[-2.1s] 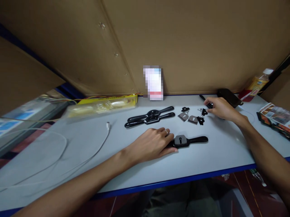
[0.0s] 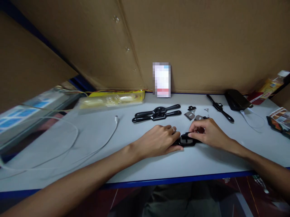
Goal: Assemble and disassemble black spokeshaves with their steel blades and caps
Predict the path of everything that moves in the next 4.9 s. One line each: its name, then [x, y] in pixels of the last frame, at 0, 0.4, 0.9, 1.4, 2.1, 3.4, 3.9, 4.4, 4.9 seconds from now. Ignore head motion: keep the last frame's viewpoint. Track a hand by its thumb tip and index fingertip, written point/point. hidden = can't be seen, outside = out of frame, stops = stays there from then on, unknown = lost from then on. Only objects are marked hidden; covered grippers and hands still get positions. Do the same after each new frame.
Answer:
small silver screw: hidden hidden hidden [207, 116] [196, 120] [184, 136] stops
right hand: [188, 134]/[190, 137] [188, 138]/[190, 141] [201, 110]/[204, 117] [211, 117]/[208, 118] [198, 121]/[197, 121] [185, 136]/[188, 139] [185, 137]/[186, 142] [185, 135]/[187, 138] [184, 134]/[190, 137]

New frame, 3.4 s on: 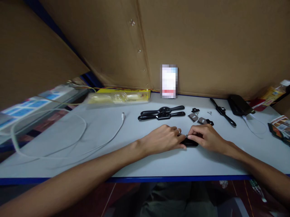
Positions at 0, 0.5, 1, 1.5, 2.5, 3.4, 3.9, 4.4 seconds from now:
right hand: [188, 136]/[191, 140] [188, 138]/[189, 143] [188, 136]/[190, 139] [188, 135]/[192, 138] [189, 130]/[192, 135] [193, 135]/[190, 141] [188, 135]/[188, 140] [190, 133]/[191, 137]

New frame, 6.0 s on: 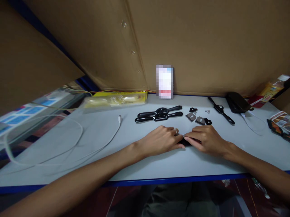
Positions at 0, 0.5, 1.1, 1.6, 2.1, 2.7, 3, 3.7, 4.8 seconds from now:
right hand: [187, 137]/[187, 142] [187, 138]/[189, 144] [187, 136]/[190, 141] [188, 135]/[191, 141] [187, 135]/[191, 141] [188, 135]/[190, 139] [191, 131]/[190, 135] [201, 141]/[193, 140] [201, 140]/[198, 140]

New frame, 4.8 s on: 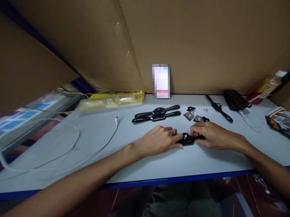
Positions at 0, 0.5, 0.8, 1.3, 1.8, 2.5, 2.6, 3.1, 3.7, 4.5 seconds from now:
left hand: [183, 146]/[176, 139] [183, 147]/[175, 138] [183, 147]/[175, 138] [183, 147]/[176, 140] [184, 147]/[174, 138] [183, 146]/[175, 139] [183, 147]/[175, 139] [183, 146]/[174, 139] [179, 139]/[173, 140] [183, 146]/[174, 138]
right hand: [199, 139]/[196, 139] [199, 139]/[192, 142] [198, 139]/[194, 142] [199, 139]/[195, 143] [191, 135]/[188, 133] [185, 137]/[188, 136] stops

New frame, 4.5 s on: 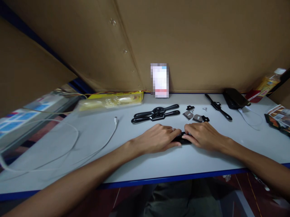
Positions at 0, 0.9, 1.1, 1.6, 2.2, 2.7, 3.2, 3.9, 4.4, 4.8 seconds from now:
left hand: [182, 145]/[174, 137] [182, 145]/[175, 137] [182, 145]/[175, 137] [182, 145]/[175, 137] [180, 140]/[175, 137] [182, 145]/[175, 138] stops
right hand: [184, 135]/[187, 135] [187, 135]/[188, 134] [198, 140]/[189, 135] [197, 138]/[192, 141] [197, 138]/[191, 140] [197, 137]/[191, 140] [196, 137]/[191, 140] [184, 135]/[188, 134] stops

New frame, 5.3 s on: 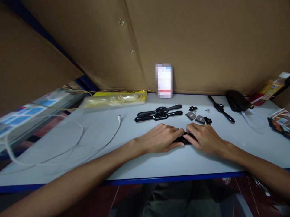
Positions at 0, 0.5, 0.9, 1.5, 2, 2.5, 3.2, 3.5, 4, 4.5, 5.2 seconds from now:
black spokeshave: [186, 140] [187, 139] [216, 109] [215, 112] stops
black spokeshave: [160, 117] [160, 117] [161, 117] [161, 117] [170, 130] [182, 142] [189, 140] [189, 141] stops
black spokeshave cap: [208, 121] [208, 121] [208, 121] [208, 121] [208, 121] [208, 121] [193, 128] [188, 138] [190, 140] stops
steel blade: [200, 119] [200, 119] [200, 119] [200, 119] [200, 119] [200, 119] [200, 119] [200, 119] [200, 119] [201, 121] [193, 130]
left hand: [184, 145]/[177, 137] [185, 142]/[180, 131] [166, 112]/[168, 110] [165, 116]/[165, 115] [177, 131]/[179, 128] [183, 139]/[180, 132] [178, 125]/[184, 123] [178, 127]/[183, 125] [182, 133]/[181, 132] [186, 151]/[175, 141] [185, 147]/[174, 140]
right hand: [185, 135]/[188, 135] [184, 136]/[188, 137] [214, 104]/[218, 106] [216, 105]/[218, 106] [208, 111]/[206, 114] [207, 120]/[212, 119] [192, 126]/[195, 127] [189, 135]/[191, 138] [206, 113]/[206, 116] [202, 126]/[204, 119] [195, 127]/[191, 127]

